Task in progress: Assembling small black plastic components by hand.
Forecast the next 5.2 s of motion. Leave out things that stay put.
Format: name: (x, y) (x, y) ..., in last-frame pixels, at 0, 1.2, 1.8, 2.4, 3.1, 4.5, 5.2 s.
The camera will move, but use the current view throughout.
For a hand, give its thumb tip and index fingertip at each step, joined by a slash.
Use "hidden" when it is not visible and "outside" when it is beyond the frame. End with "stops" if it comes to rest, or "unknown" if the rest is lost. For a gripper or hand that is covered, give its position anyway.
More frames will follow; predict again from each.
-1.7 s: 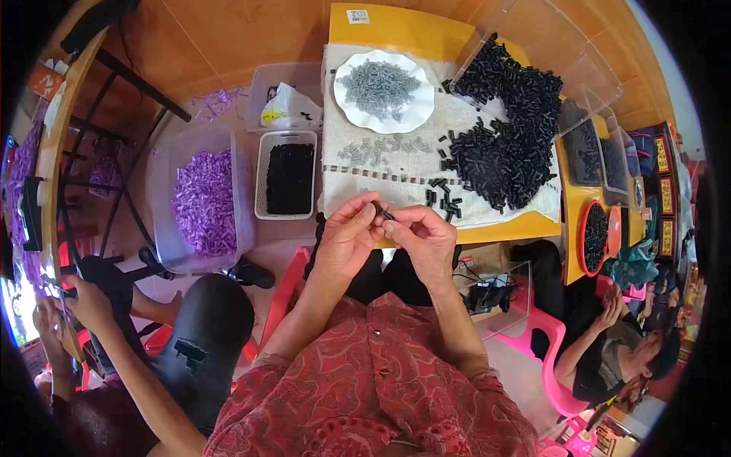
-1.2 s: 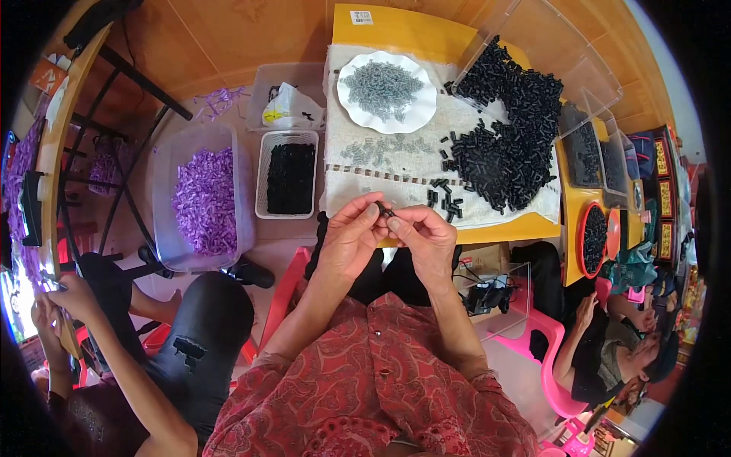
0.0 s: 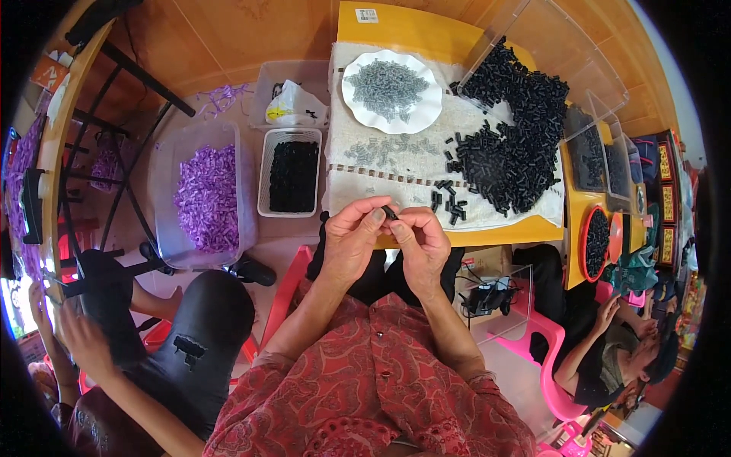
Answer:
left hand: (378, 215)/(385, 199) (378, 215)/(385, 206) (375, 213)/(383, 200) (376, 213)/(385, 202) (377, 212)/(383, 190) (399, 238)/(398, 208) (389, 219)/(394, 196)
right hand: (394, 225)/(399, 222) (397, 228)/(404, 228) (393, 229)/(396, 227) (391, 226)/(399, 221) (385, 227)/(396, 203) (396, 233)/(406, 216) (389, 237)/(402, 210)

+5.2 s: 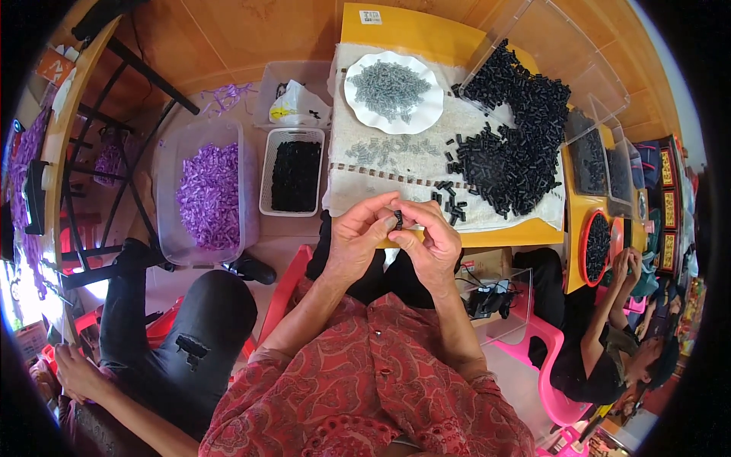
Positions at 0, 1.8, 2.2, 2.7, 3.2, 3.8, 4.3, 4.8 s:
small black plastic component: hidden hidden hidden hidden hidden (427, 215) (403, 228) (390, 221)
left hand: (389, 219)/(394, 196) (289, 175)/(278, 166) (340, 182)/(338, 171) (356, 198)/(357, 189) (358, 199)/(360, 190) (391, 220)/(395, 209) (395, 233)/(404, 219) (382, 221)/(397, 209)
right hand: (389, 237)/(402, 209) (372, 239)/(374, 229) (400, 237)/(403, 230) (450, 196)/(455, 187) (439, 197)/(443, 190) (434, 219)/(430, 217) (414, 233)/(414, 226) (421, 211)/(423, 202)

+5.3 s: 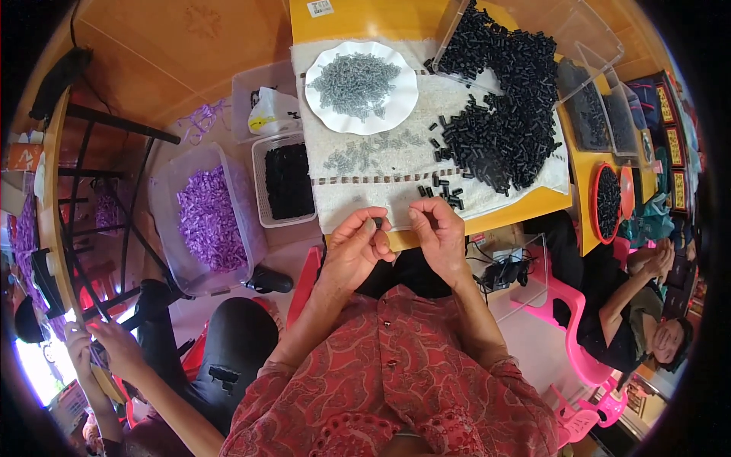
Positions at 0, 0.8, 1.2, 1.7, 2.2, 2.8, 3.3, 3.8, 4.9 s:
small black plastic component: (377, 222) (387, 234) (392, 230) (379, 222) (383, 224) (380, 224) (378, 224) (382, 227) (385, 227)
left hand: (367, 223)/(382, 209) (379, 232)/(386, 223) (386, 234)/(390, 223) (369, 226)/(376, 210) (373, 228)/(378, 214) (370, 228)/(376, 215) (368, 228)/(375, 218) (371, 227)/(378, 217) (375, 229)/(382, 219)
right hand: (415, 213)/(417, 212) (396, 225)/(400, 221) (406, 226)/(409, 224) (403, 235)/(402, 236) (397, 236)/(395, 236) (391, 232)/(392, 234) (384, 234)/(391, 237) (426, 220)/(430, 218) (473, 180)/(472, 171)

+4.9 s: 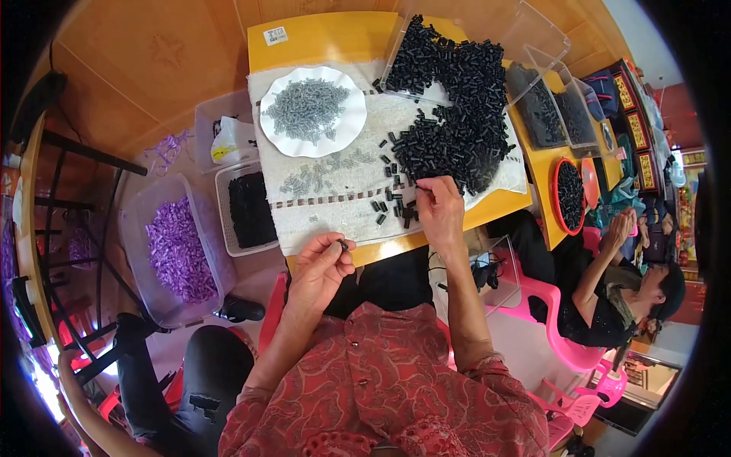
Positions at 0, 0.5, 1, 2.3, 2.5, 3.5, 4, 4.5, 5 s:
right hand: (427, 191)/(424, 183) (423, 184)/(420, 171) (428, 193)/(420, 181) (418, 191)/(418, 187) (412, 199)/(414, 197) (361, 254)/(359, 248) (361, 252)/(362, 246) (359, 254)/(362, 247) (356, 257)/(360, 255)

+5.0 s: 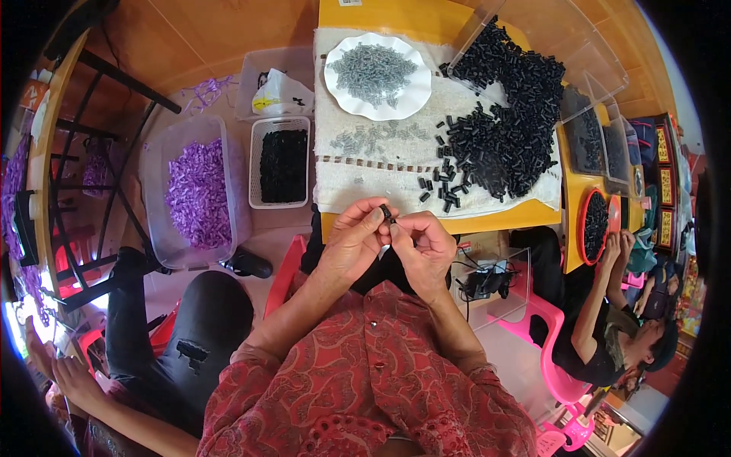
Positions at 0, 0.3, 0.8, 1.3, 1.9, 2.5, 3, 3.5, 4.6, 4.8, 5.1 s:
small black plastic component: (387, 214) (385, 212) (384, 212) (382, 212) (378, 209) stops
left hand: (374, 213)/(382, 200) (373, 212)/(380, 198) (373, 212)/(379, 198) (372, 211)/(377, 199) (367, 209)/(373, 197) (361, 205)/(368, 194) (364, 207)/(371, 195) (367, 209)/(374, 198) (364, 210)/(370, 197) stops
right hand: (395, 228)/(400, 226) (395, 227)/(397, 223) (391, 223)/(395, 222) (387, 222)/(393, 222) (384, 221)/(390, 219) (382, 222)/(387, 213) (383, 221)/(388, 216) (387, 226)/(392, 223) (381, 222)/(388, 216) stops

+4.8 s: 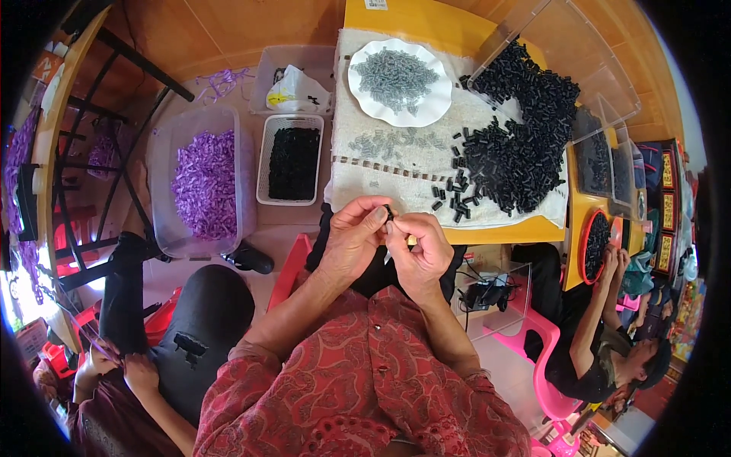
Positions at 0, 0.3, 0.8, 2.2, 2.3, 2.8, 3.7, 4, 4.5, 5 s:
left hand: (377, 213)/(384, 200) (377, 211)/(384, 198) (376, 210)/(382, 200) (378, 211)/(384, 191) (378, 211)/(384, 192) (389, 235)/(395, 200) (392, 235)/(399, 202) (382, 213)/(390, 193) (302, 164)/(305, 154) (284, 164)/(284, 156)
right hand: (393, 225)/(401, 221) (393, 224)/(401, 223) (391, 223)/(398, 219) (382, 231)/(397, 200) (382, 232)/(396, 201) (391, 230)/(404, 209) (395, 232)/(409, 213) (389, 229)/(397, 207) (397, 231)/(398, 222) (403, 236)/(406, 229)

